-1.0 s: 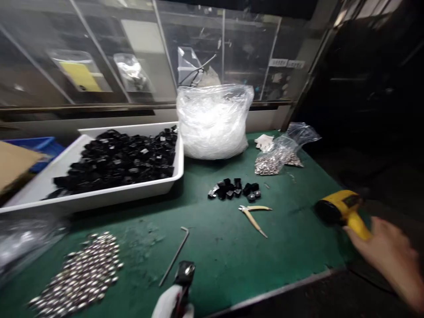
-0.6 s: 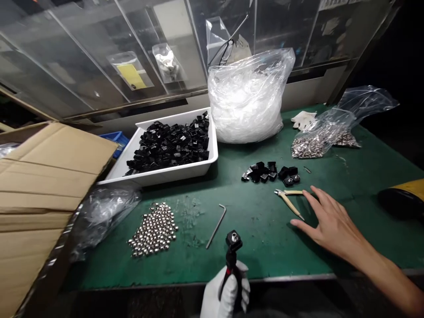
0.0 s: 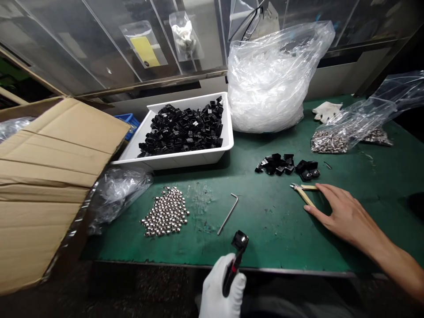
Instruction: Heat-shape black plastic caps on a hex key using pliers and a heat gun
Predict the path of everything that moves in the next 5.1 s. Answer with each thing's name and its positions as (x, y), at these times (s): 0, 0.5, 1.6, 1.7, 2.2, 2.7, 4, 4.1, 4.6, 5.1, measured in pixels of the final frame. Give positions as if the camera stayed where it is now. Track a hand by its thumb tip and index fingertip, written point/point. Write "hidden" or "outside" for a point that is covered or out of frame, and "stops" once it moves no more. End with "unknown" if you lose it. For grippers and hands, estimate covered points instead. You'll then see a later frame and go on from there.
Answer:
red and black pliers: (233, 269) (231, 271) (214, 278) (212, 276) (227, 261) (234, 259) (238, 267) (239, 267) (245, 270) (246, 271)
black plastic cap: (240, 239) (243, 246) (226, 251) (222, 248) (241, 236) (248, 238) (250, 240) (253, 242) (257, 244) (257, 242)
metal hex key: (229, 213) (229, 213) (233, 205) (234, 204) (266, 221) (272, 229) (273, 236) (276, 240) stops
cream-handled flush cutters: (305, 193) (315, 199) stops
small metal insert: (243, 238) (247, 245) (229, 250) (226, 247) (247, 236) (254, 237) (257, 241) (259, 244) (266, 244) (265, 242)
left hand: (240, 275)/(235, 259) (240, 281)/(236, 265) (223, 287)/(220, 264) (220, 286)/(218, 263) (234, 265)/(229, 252) (240, 262)/(235, 249) (245, 271)/(240, 259) (246, 272)/(240, 260) (252, 273)/(248, 263) (253, 273)/(249, 267)
right hand: (308, 206)/(315, 185) (314, 204)/(321, 196) unknown

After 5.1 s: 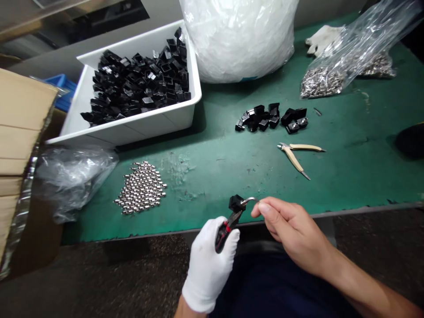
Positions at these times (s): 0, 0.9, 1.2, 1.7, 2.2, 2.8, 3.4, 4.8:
red and black pliers: (226, 231) (234, 225) (234, 224) (233, 223) (236, 221) (232, 229) (227, 231) (185, 253)
black plastic cap: (237, 203) (239, 196) (236, 195) (233, 194) (234, 193) (235, 198) (242, 205) (186, 223)
metal hex key: (254, 200) (255, 196) (251, 196) (248, 196) (248, 198) (254, 204) (261, 209) (161, 184)
small metal insert: (243, 202) (246, 196) (243, 196) (239, 194) (239, 192) (243, 200) (252, 207) (157, 187)
left hand: (232, 232)/(229, 227) (240, 226)/(241, 230) (238, 226)/(239, 225) (237, 224)/(241, 232) (240, 226)/(243, 226) (237, 230)/(238, 229) (233, 235)/(231, 231) (182, 254)/(196, 246)
right hand: (262, 207)/(254, 220) (263, 204)/(253, 216) (258, 207)/(247, 215) (256, 206)/(250, 199) (253, 207)/(248, 203) (258, 214)/(246, 209) (268, 213)/(258, 221) (155, 186)/(164, 183)

